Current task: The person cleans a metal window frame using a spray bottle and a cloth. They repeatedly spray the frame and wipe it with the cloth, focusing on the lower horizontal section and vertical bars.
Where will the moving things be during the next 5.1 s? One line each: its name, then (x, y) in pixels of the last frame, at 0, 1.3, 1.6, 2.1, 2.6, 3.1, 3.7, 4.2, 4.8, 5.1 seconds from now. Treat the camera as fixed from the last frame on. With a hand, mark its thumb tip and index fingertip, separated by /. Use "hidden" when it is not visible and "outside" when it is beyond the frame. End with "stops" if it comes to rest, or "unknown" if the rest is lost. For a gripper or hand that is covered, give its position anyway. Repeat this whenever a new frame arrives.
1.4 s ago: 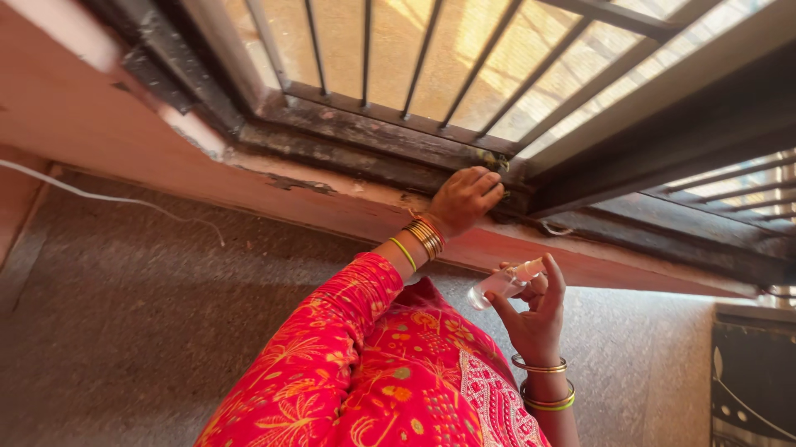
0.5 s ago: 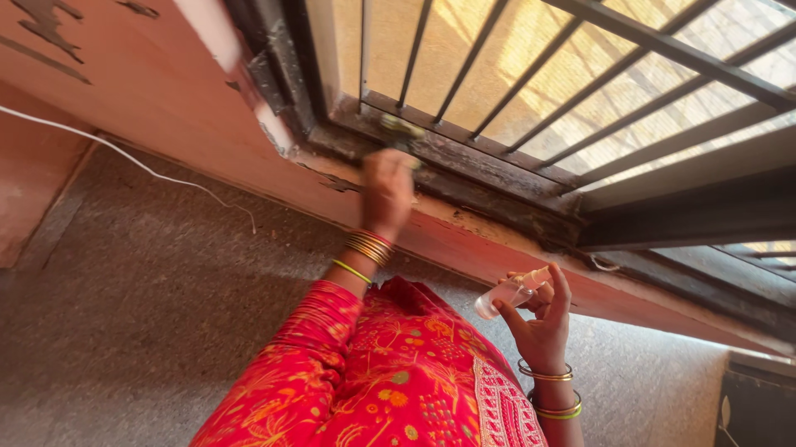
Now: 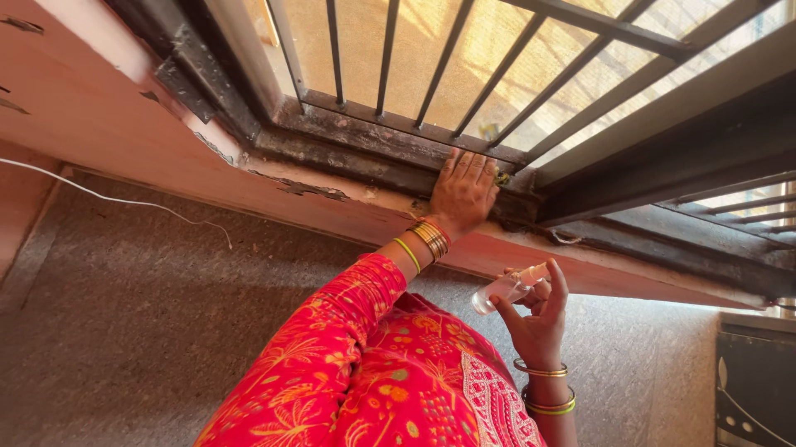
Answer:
small clear spray bottle: (507, 289) (487, 281) (500, 285) (528, 303) (544, 312) (516, 300) (477, 285) (409, 269) (385, 272) (377, 266)
green patterned cloth: (498, 174) (368, 146) (454, 165) (528, 167) (475, 161) (482, 182) (306, 125) (304, 142) (234, 30) (269, 105)
left hand: (498, 189)/(494, 159) (397, 166)/(353, 128) (446, 187)/(450, 164) (520, 186)/(534, 171) (483, 177)/(492, 155) (483, 199)/(492, 183) (308, 135)/(309, 117) (294, 139)/(290, 121) (235, 43)/(213, 4) (263, 111)/(251, 79)
right hand: (494, 299)/(546, 260) (475, 294)/(522, 250) (488, 298)/(537, 256) (510, 316)/(565, 280) (529, 326)/(578, 286) (507, 317)/(536, 265) (469, 299)/(501, 248) (403, 287)/(429, 233) (378, 286)/(407, 234) (370, 280)/(398, 228)

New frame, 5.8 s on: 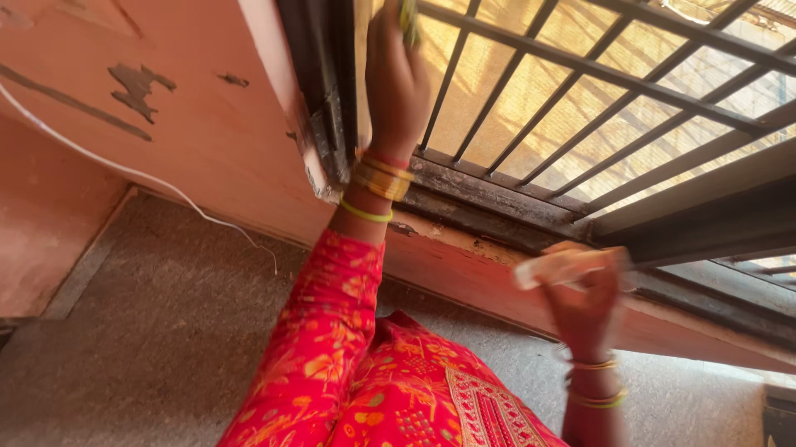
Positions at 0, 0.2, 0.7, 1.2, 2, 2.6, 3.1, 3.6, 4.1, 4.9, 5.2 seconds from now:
small clear spray bottle: (566, 268) (675, 236) (613, 220) (627, 253) (572, 234) (569, 262) (603, 272) (651, 300) (689, 309) (702, 283) (700, 298)
green patterned cloth: (408, 21) (401, 115) (458, 111) (502, 34) (464, 103) (488, 34) (467, 130) (516, 172) (560, 185) (580, 204) (453, 171)
left hand: (410, 40)/(403, 0) (405, 120)/(392, 88) (445, 131)/(439, 97) (509, 38)/(506, 16) (480, 109)/(469, 92) (511, 40)/(499, 39) (470, 134)/(465, 114) (501, 177)/(506, 152) (555, 198)/(568, 178) (584, 211)/(580, 204) (452, 177)/(457, 164)
right hand: (537, 275)/(580, 254) (629, 231)/(762, 230) (585, 228)/(686, 196) (601, 263)/(685, 224) (552, 250)/(611, 202) (551, 275)/(609, 233) (585, 283)/(641, 241) (631, 307)/(697, 273) (665, 318)/(743, 288) (674, 292)/(779, 263) (674, 304)/(774, 277)

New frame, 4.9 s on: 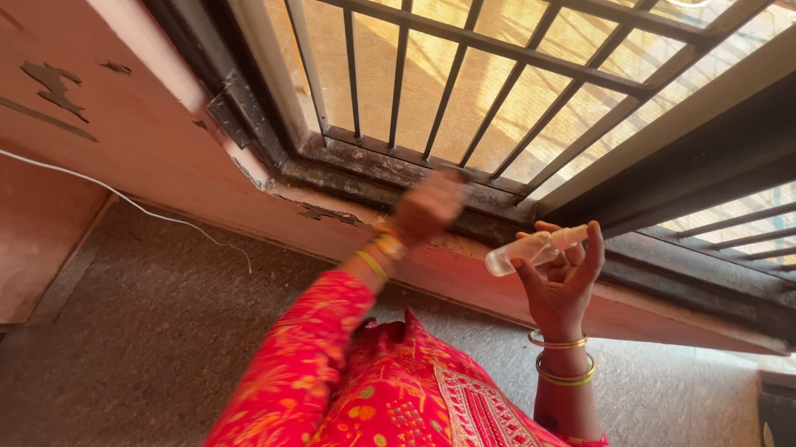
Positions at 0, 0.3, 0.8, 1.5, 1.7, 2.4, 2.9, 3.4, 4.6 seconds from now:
small clear spray bottle: (532, 250) (538, 265) (544, 287) (521, 273) (479, 231) (487, 226) (494, 193) (438, 173) (499, 226)
green patterned cloth: (454, 181) (328, 158) (516, 205) (338, 169) (321, 164) (493, 198) (484, 190) hidden (504, 88)
left hand: (457, 188)/(454, 182) (328, 164)/(332, 151) (509, 229)/(519, 217) (338, 175)/(339, 153) (322, 180)/(317, 148) (464, 253)/(487, 204) (477, 239)/(494, 202) (369, 159)/(381, 156) (513, 113)/(511, 99)
right hand: (516, 261)/(590, 223) (522, 273)/(595, 239) (536, 286)/(598, 249) (512, 272)/(577, 229) (464, 234)/(533, 201) (471, 227)/(544, 210) (478, 197)/(541, 173) (426, 177)/(482, 145) (483, 232)/(546, 203)

